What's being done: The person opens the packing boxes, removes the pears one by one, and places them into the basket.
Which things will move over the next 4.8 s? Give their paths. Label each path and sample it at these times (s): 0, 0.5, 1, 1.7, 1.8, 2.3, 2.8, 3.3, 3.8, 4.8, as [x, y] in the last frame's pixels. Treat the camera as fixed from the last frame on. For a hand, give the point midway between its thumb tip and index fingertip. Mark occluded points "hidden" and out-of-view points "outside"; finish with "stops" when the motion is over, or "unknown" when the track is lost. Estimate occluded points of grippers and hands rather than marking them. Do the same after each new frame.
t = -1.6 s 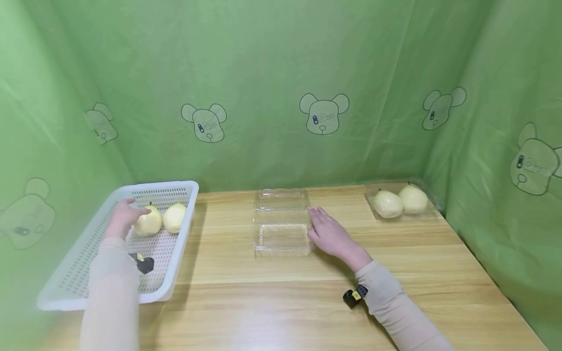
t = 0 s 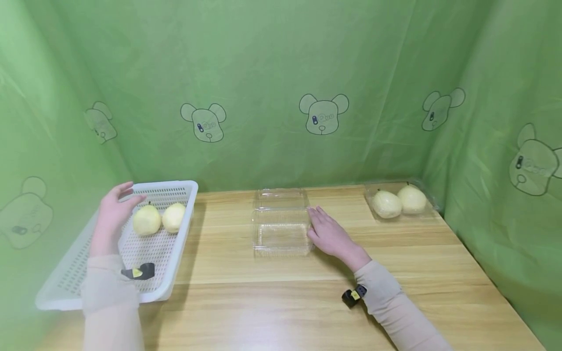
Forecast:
empty clear plastic clamshell box: [282, 223] [282, 223] [282, 223] [282, 223] [282, 223] [282, 223] [282, 223] [282, 223] [275, 224] [247, 225]

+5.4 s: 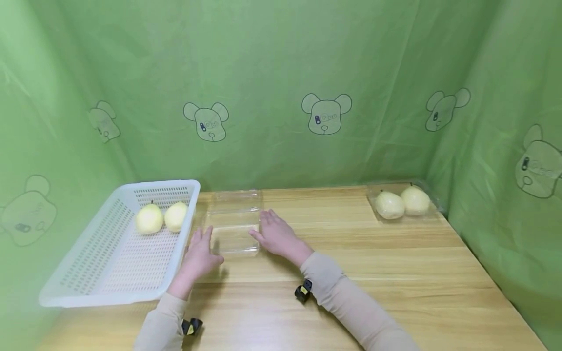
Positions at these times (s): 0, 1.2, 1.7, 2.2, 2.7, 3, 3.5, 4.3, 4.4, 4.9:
clear plastic clamshell box with two pears: [403, 202] [403, 202] [403, 202] [403, 202] [403, 202] [403, 202] [397, 203] [387, 204] [385, 205] [365, 212]
left hand: [230, 241] [253, 217] [269, 204] [283, 198] [294, 192] [300, 193] [316, 199] [326, 208] [327, 209] [329, 214]
right hand: [270, 220] [320, 205] [352, 194] [390, 184] [434, 179] [441, 184] unknown

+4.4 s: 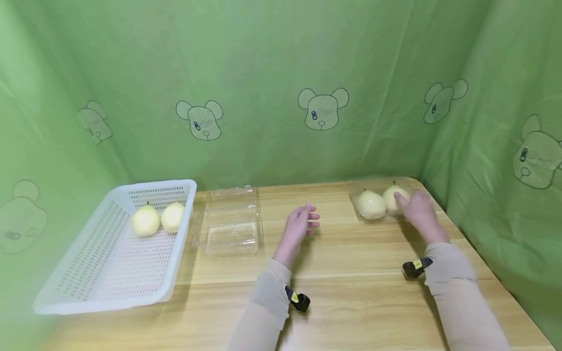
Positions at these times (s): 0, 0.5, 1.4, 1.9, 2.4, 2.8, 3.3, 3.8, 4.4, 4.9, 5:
clear plastic clamshell box with two pears: [384, 200] [364, 208] [341, 216] [331, 219] [318, 219] [312, 219] stops
left hand: [326, 205] [328, 210] [327, 213] [316, 212] [303, 211] [297, 212] stops
right hand: [418, 193] [397, 200] [376, 210] [365, 209] [353, 207] [351, 210] [345, 207] [311, 243] [315, 239] stops

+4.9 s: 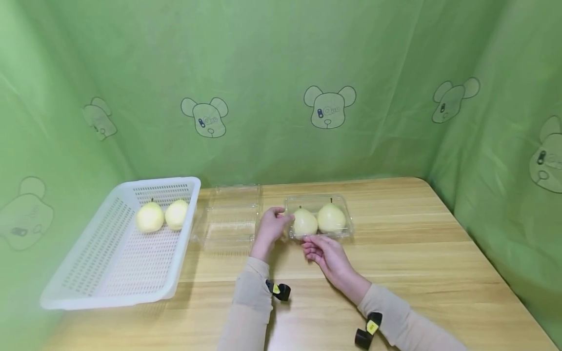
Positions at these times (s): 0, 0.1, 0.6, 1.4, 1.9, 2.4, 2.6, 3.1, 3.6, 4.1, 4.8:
left hand: [302, 212] [302, 212] [303, 211] [304, 212] [301, 206] [300, 204] [299, 204] [301, 208] [304, 217] [309, 216] [313, 218]

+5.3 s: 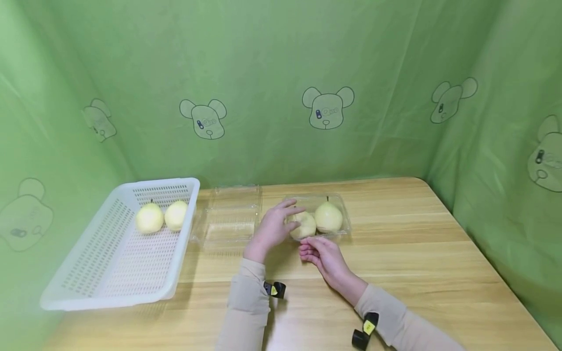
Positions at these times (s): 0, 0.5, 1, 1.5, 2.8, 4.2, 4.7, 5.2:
right hand: [317, 239] [317, 239] [317, 239] [318, 239] [317, 239] [342, 213] [357, 201] [357, 207]

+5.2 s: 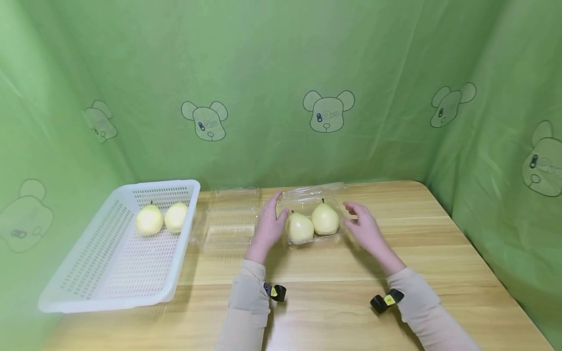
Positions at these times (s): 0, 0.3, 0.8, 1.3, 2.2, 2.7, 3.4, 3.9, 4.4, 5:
left hand: [298, 198] [298, 198] [298, 198] [297, 199] [294, 200] [290, 205] stops
right hand: [357, 210] [355, 214] [353, 218] stops

